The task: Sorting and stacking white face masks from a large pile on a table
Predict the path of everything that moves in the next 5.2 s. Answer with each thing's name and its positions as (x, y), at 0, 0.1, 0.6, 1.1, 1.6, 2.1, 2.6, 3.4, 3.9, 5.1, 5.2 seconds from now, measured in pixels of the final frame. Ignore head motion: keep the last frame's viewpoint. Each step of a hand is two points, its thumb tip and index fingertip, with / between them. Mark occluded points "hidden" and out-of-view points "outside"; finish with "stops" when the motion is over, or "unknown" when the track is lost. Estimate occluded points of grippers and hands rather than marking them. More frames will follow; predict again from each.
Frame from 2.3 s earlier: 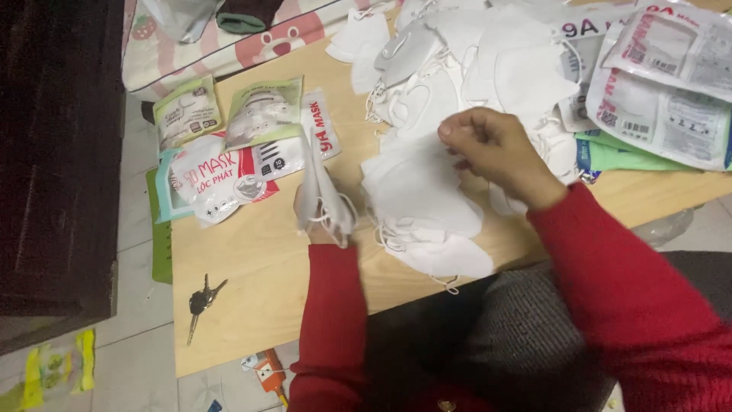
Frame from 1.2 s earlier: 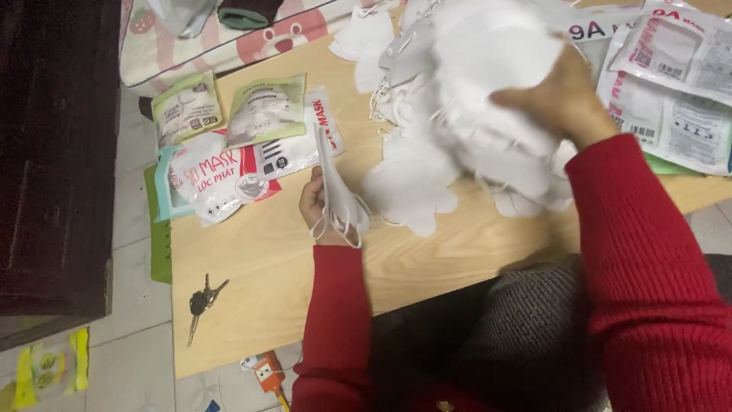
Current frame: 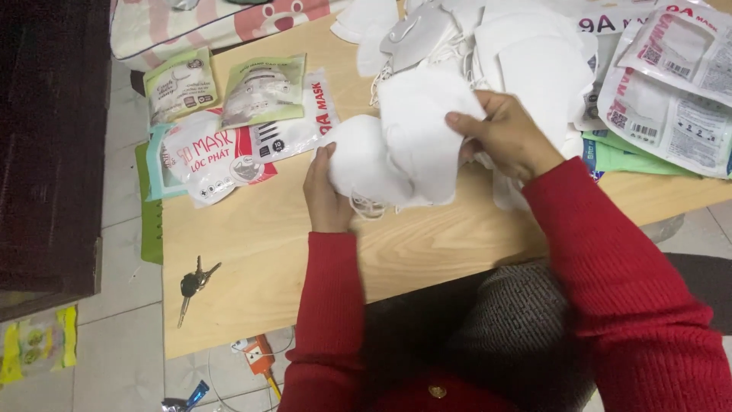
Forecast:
stack of white masks: (360, 164) (366, 179) (353, 165) (339, 157) (380, 178) (401, 191) (402, 201) (408, 191) (406, 198) stops
white face mask: (421, 132) (400, 150) (351, 156) (339, 151) hidden hidden hidden hidden hidden hidden hidden
white face mask: hidden hidden (408, 155) (422, 121) (378, 170) (401, 184) hidden hidden hidden hidden hidden
white face mask: hidden hidden hidden hidden (545, 71) (543, 71) (405, 186) (407, 186) hidden hidden hidden
white face mask: hidden hidden hidden hidden hidden hidden (538, 94) (466, 116) (407, 195) hidden hidden
left hand: (337, 160)/(324, 145) (355, 156)/(345, 141) (328, 160)/(306, 150) (315, 153)/(311, 147) (363, 161)/(323, 141) (377, 166)/(375, 151) (389, 168)/(381, 155) (375, 156)/(381, 153) (387, 170)/(371, 148) (383, 172)/(381, 155) (382, 168)/(381, 155)
right hand: (445, 118)/(444, 112) (425, 137)/(424, 130) (415, 180)/(424, 151) (441, 139)/(449, 132) (480, 125)/(486, 103) (532, 108)/(535, 90) (415, 183)/(408, 161) (477, 154)/(475, 151) (472, 131)/(471, 115) (519, 108)/(520, 101) (511, 111)/(514, 104)

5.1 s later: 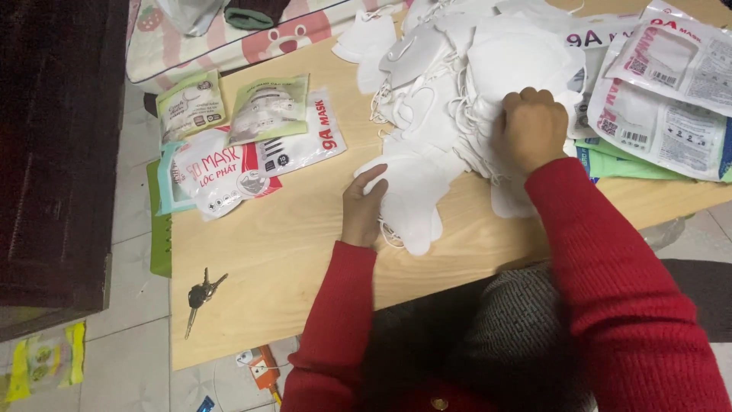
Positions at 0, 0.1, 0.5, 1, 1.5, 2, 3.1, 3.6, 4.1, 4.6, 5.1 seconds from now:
white face mask: (515, 74) (508, 74) (409, 195) (411, 203) hidden hidden hidden hidden hidden hidden hidden
white face mask: hidden hidden (518, 79) (520, 76) (409, 196) (415, 207) hidden hidden hidden hidden hidden
white face mask: hidden hidden hidden hidden (521, 87) (522, 83) (415, 204) hidden hidden hidden hidden
white face mask: hidden hidden hidden hidden hidden hidden (522, 89) (410, 195) (414, 203) hidden hidden
white face mask: hidden hidden hidden hidden hidden hidden hidden (514, 91) (513, 84) (465, 108) (414, 203)
left hand: (383, 181)/(381, 166) (382, 178)/(381, 165) (386, 173)/(381, 165) (392, 186)/(390, 168) (378, 164)/(389, 166) (392, 186)/(390, 169) (392, 187)/(387, 169) (375, 163)/(386, 168) (394, 182)/(383, 170) (387, 174)/(389, 170) (392, 181)/(388, 174)
right hand: (511, 119)/(511, 111) (503, 121)/(505, 115) (420, 203)/(416, 197) (505, 124)/(507, 112) (430, 193)/(426, 184) (494, 137)/(494, 126) (509, 144)/(505, 134) (433, 208)/(423, 199) (498, 148)/(501, 127) (479, 146)/(479, 135) (482, 157)/(483, 137)

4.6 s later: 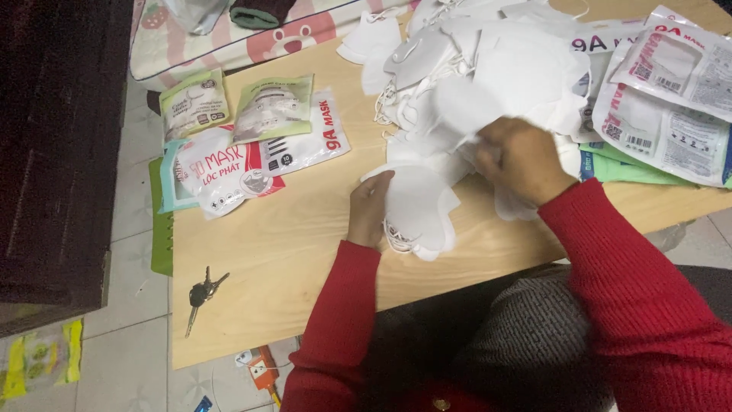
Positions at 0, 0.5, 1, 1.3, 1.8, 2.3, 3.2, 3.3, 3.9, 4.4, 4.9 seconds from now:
white face mask: (469, 109) (416, 203) (417, 205) hidden hidden hidden hidden hidden hidden hidden hidden
white face mask: hidden (517, 84) (514, 85) (448, 138) (419, 199) hidden hidden hidden hidden hidden hidden
white face mask: hidden hidden hidden hidden (515, 86) (481, 113) (425, 196) (424, 196) hidden hidden hidden
white face mask: hidden hidden hidden hidden hidden hidden (519, 74) (517, 73) (413, 198) (421, 203) hidden
white face mask: hidden hidden hidden hidden hidden hidden hidden hidden (505, 134) (501, 129) (429, 168)
left hand: (389, 175)/(391, 170) (394, 182)/(390, 174) (397, 182)/(383, 164) (385, 174)/(388, 169) (392, 181)/(386, 172) (387, 178)/(385, 176) (384, 179)/(383, 171) (384, 183)/(377, 166) (387, 176)/(388, 172) (392, 189)/(386, 165) (374, 161)/(396, 167)
right hand: (482, 148)/(482, 137) (484, 159)/(485, 139) (505, 139)/(505, 135) (469, 169)/(472, 160) (472, 163)/(478, 133) (470, 156)/(466, 146) (504, 130)/(502, 109) (507, 123)/(502, 109) (430, 222)/(424, 210) (517, 131)/(537, 97) (460, 140)/(461, 129)

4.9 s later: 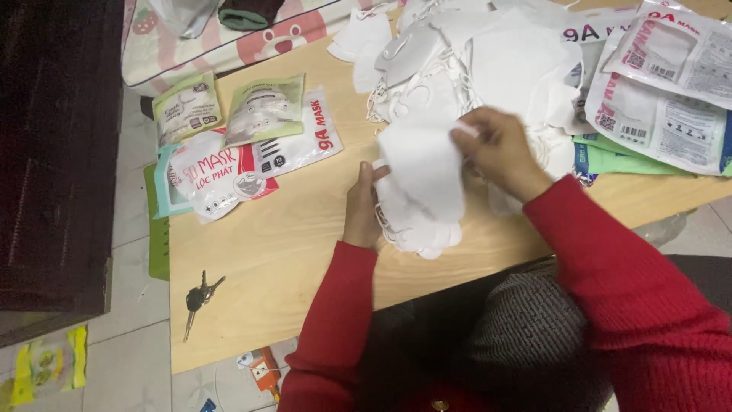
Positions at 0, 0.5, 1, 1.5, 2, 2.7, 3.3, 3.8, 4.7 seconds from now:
stack of white masks: (414, 217) (342, 186) (344, 183) (360, 183) (364, 185) (371, 187) (377, 188) (384, 204) (402, 212)
white face mask: (423, 164) (348, 183) hidden hidden hidden hidden hidden hidden hidden
bunch of white masks: hidden (410, 207) (406, 206) (506, 83) (517, 92) (517, 92) (517, 92) (517, 92) hidden
white face mask: hidden hidden hidden (414, 173) (400, 159) (389, 172) (380, 182) hidden hidden
white face mask: hidden hidden hidden hidden hidden hidden (427, 119) (394, 177) (406, 205)
left hand: (368, 158)/(391, 164) (334, 172)/(342, 167) (332, 177)/(343, 167) (342, 170)/(344, 169) (345, 174)/(331, 162) unknown
right hand: (454, 134)/(455, 123) (406, 199)/(430, 166) (405, 197)/(420, 162) (501, 98)/(511, 74) (416, 167)/(416, 153) unknown

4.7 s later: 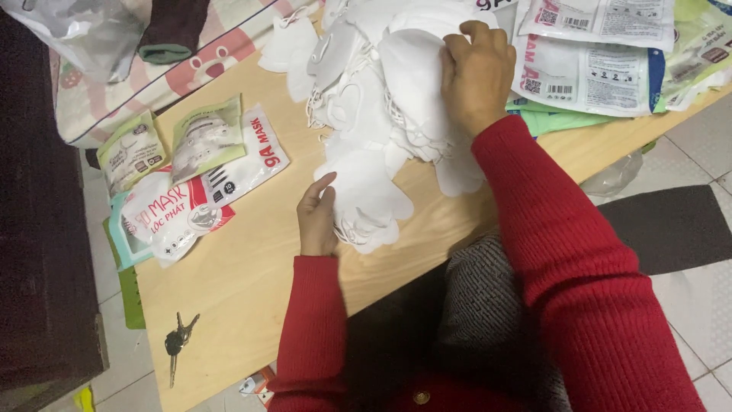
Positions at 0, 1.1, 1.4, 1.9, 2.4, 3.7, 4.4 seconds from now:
white face mask: (416, 80) (362, 196) hidden hidden hidden hidden hidden
white face mask: hidden (426, 81) (369, 141) (363, 206) (365, 202) hidden hidden
white face mask: hidden hidden (432, 62) (432, 62) (429, 69) (371, 203) (365, 200)
left hand: (332, 189)/(332, 174) (335, 189)/(327, 171) (311, 176)/(334, 174) (330, 184)/(329, 185) (332, 187)/(328, 170) stops
right hand: (445, 52)/(449, 44) (445, 78)/(451, 65) (386, 122)/(389, 105) (432, 90)/(444, 61) (454, 66)/(463, 49) (580, 321)/(580, 283) (585, 306)/(589, 271)

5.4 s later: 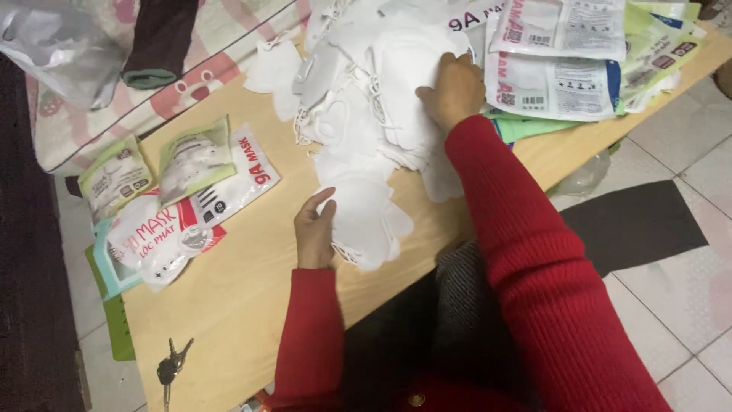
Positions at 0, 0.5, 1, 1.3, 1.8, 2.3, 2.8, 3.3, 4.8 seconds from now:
white face mask: (409, 80) (411, 89) (355, 182) (356, 208) (351, 188) (347, 205) (355, 210) hidden hidden
white face mask: hidden hidden hidden (411, 75) (411, 75) (411, 75) (399, 70) (348, 195) (355, 208)
white face mask: hidden hidden hidden hidden hidden hidden hidden (414, 75) (355, 158)
left hand: (332, 202)/(331, 190) (333, 203)/(333, 191) (301, 189)/(329, 185) (319, 197)/(328, 193) (312, 197)/(323, 194) (303, 199)/(303, 194) (322, 203)/(324, 188) (309, 194)/(315, 186) (304, 191)/(328, 189)
right hand: (420, 89)/(444, 66) (428, 79)/(435, 57) (368, 159)/(363, 132) (362, 187)/(361, 176) (358, 164)/(355, 161) (423, 86)/(438, 53) (430, 60)/(431, 53) (366, 169)/(359, 153) (371, 180)/(367, 177)

